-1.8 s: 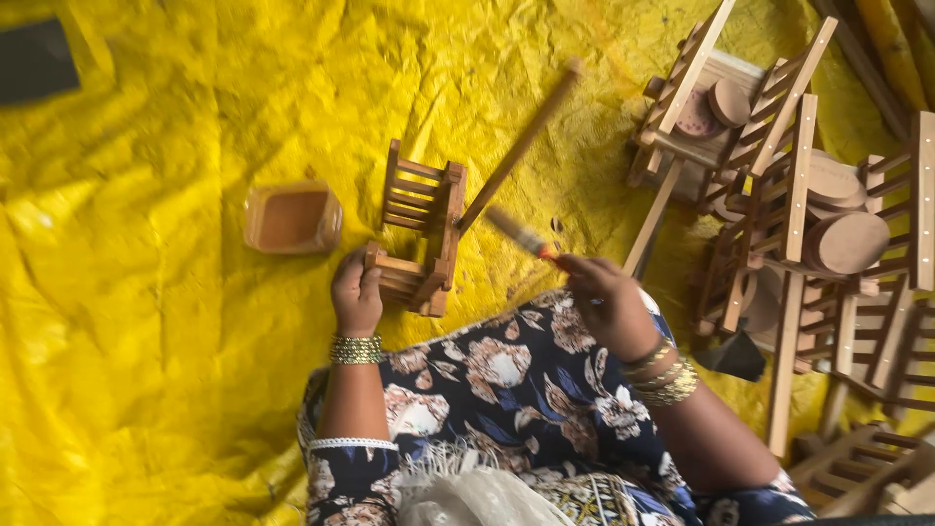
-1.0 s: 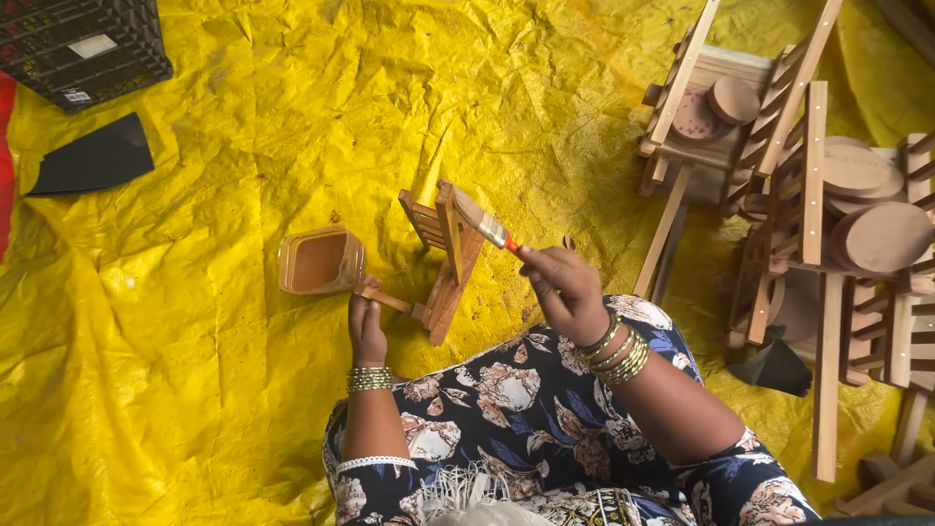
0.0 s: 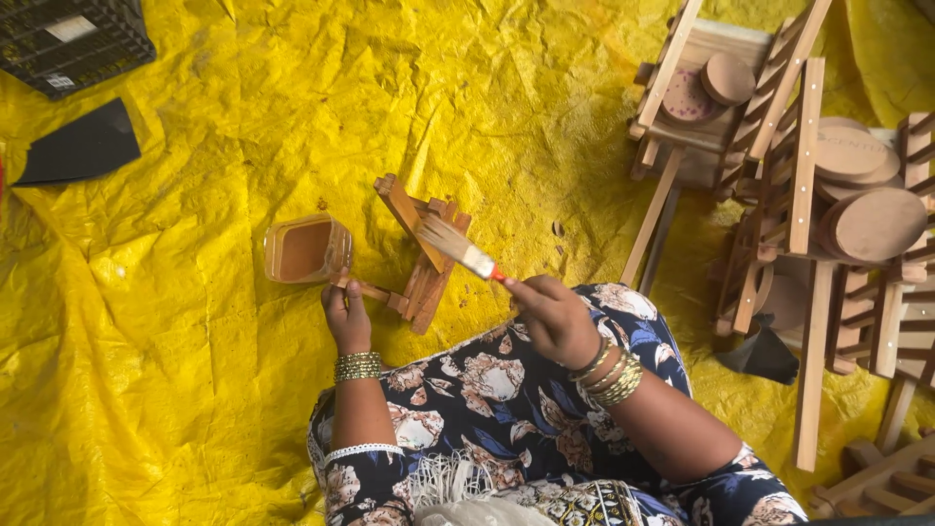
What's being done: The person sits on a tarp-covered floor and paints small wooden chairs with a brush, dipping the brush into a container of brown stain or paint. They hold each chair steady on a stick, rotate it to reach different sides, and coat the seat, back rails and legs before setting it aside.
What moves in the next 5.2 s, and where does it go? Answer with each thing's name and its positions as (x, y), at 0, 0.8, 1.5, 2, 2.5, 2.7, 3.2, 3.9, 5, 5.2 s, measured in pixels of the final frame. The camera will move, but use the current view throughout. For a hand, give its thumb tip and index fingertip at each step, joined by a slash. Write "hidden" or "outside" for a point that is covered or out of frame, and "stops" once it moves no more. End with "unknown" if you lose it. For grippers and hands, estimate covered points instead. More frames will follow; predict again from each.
paintbrush with red handle: (482, 266) (465, 197) (461, 184) (459, 201) (486, 151) (457, 191) (471, 177) (465, 134) (478, 151) (481, 154)
left hand: (353, 279)/(353, 272) (363, 270)/(360, 265) (368, 266)/(367, 263) (368, 265)/(366, 262) (367, 267)/(365, 262) (367, 267)/(365, 262) (368, 267)/(365, 261) (370, 266)/(369, 265) (372, 266)/(372, 276) (372, 267)/(373, 275)
right hand: (527, 306)/(509, 283) (535, 226)/(512, 208) (524, 224)/(504, 206) (520, 234)/(507, 217) (548, 213)/(528, 190) (528, 207)/(513, 196) (543, 218)/(511, 200) (537, 177)/(517, 146) (543, 186)/(516, 168) (541, 178)/(516, 159)

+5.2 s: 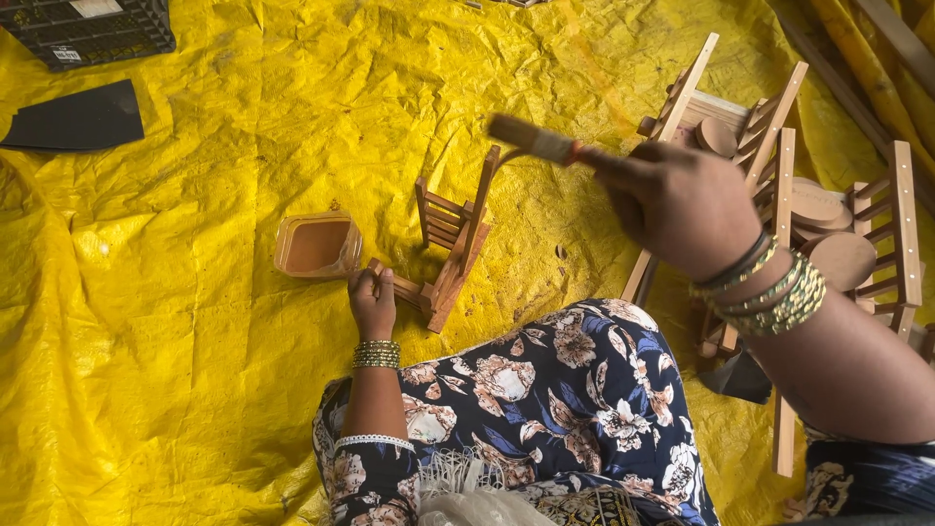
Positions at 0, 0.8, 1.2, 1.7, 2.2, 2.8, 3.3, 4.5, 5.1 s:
stained wooden toy cart with long pole: (449, 264) (471, 272) (487, 254) (454, 249) (176, 321) outside outside (186, 521) (185, 523)
paintbrush with red handle: (558, 149) (650, 226) (720, 317) (689, 289) (602, 267) (562, 234) (564, 236) (568, 242) (570, 243)
left hand: (390, 265)/(387, 275) (424, 269)/(419, 257) (453, 277)/(461, 259) (400, 256)/(400, 238) (36, 350)/(22, 344) outside outside (231, 413)/(217, 431) (239, 438)/(214, 454)
right hand: (609, 174)/(588, 156) (688, 244)/(667, 226) (772, 343)/(750, 315) (737, 309)/(702, 291) (637, 272)/(624, 266) (563, 246)/(554, 248) (572, 246)/(564, 245) (589, 254)/(578, 247) (594, 256)/(581, 250)

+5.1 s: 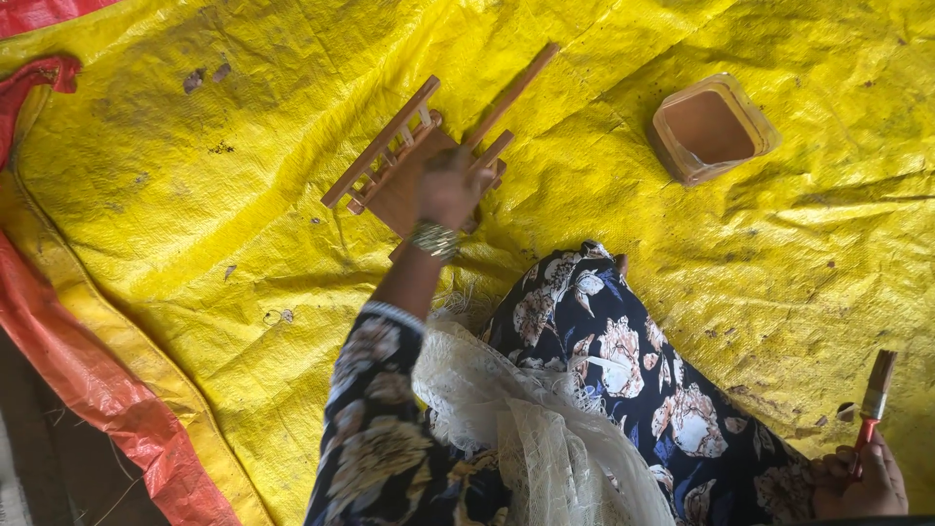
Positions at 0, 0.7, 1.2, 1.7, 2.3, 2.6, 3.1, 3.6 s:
paintbrush with red handle: (872, 409) (871, 407) (870, 410) (856, 402) (830, 393) (822, 389) (812, 384) (824, 388)
left hand: (484, 172)/(462, 159) (356, 193)/(323, 173) (385, 193)/(358, 173) (415, 238)/(387, 203) (394, 212)/(355, 168) (465, 290)/(459, 251) (467, 301)/(462, 277) (481, 291)/(480, 282)
right hand: (876, 448)/(868, 426) (875, 445)/(867, 425) (870, 448)/(863, 426) (855, 446)/(848, 433) (831, 436)/(827, 423) (826, 431)/(820, 416) (820, 427)/(817, 412) (831, 434)/(832, 419)

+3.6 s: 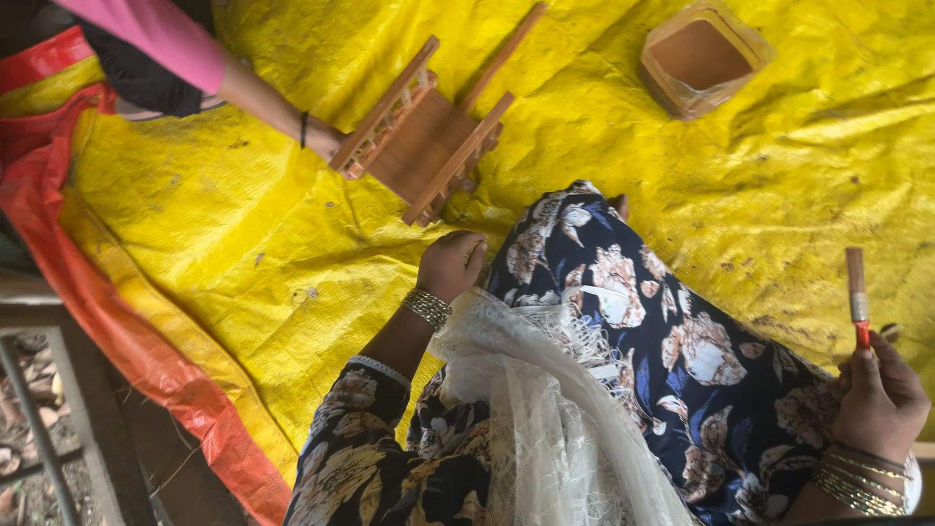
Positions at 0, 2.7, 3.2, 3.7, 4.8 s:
unpainted wooden toy cart with long pole: hidden hidden hidden (890, 295) (859, 222)
left hand: (485, 246)/(483, 239) (649, 277)/(653, 270) (697, 242)/(707, 242) (742, 230)/(740, 236) (755, 280)/(755, 282)

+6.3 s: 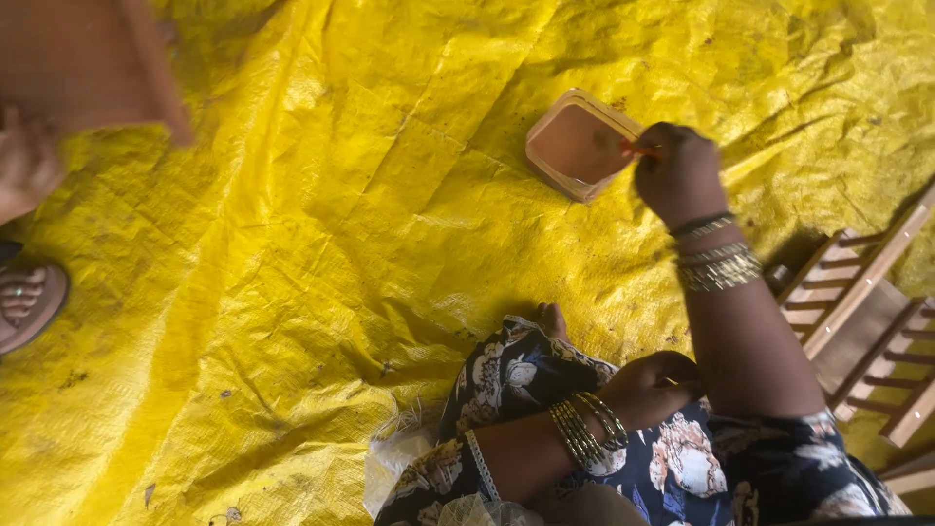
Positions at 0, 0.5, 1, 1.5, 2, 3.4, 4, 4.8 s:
stained wooden toy cart with long pole: (80, 61) (80, 61) (80, 61) (80, 61) (80, 61) (217, 418) (220, 405) (600, 249)
paintbrush with red handle: (625, 148) (627, 150) (632, 172) (647, 180) (648, 158) (651, 175) (657, 176) outside
left hand: (700, 390)/(702, 384) (687, 384)/(690, 373) (684, 380)/(684, 371) (688, 380)/(687, 370) (694, 384)/(693, 372) (294, 449)/(253, 434) (269, 429)/(234, 438) (565, 297)/(530, 262)
right hand: (646, 149)/(635, 152) (655, 150)/(659, 143) (656, 190)/(657, 181) (683, 196)/(679, 195) (683, 190)/(682, 173) (698, 209)/(693, 199) (698, 211)/(695, 200) outside

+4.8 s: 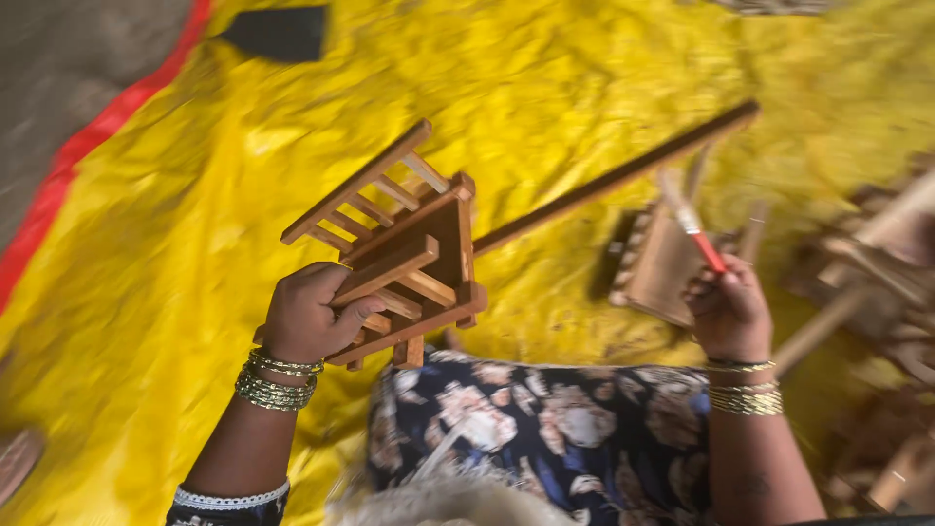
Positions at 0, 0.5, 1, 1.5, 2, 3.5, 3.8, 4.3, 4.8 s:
stained wooden toy cart with long pole: (406, 266) (603, 264) (598, 264) (582, 263) (549, 250) (531, 259) stops
paintbrush with red handle: (691, 225) (755, 275) (676, 280) (675, 276) (923, 336) (617, 262) stops
left hand: (383, 303)/(355, 288) (556, 302)/(525, 276) (562, 298)/(533, 281) (556, 300)/(521, 286) (569, 312)/(531, 292) (569, 315)/(528, 299) (567, 313)/(526, 297) stops
right hand: (732, 278)/(723, 264) (792, 328)/(791, 317) (719, 322)/(722, 311) (726, 316)/(727, 309) (907, 397)/(918, 388) (640, 302)/(642, 288) (640, 300)/(639, 286) stops

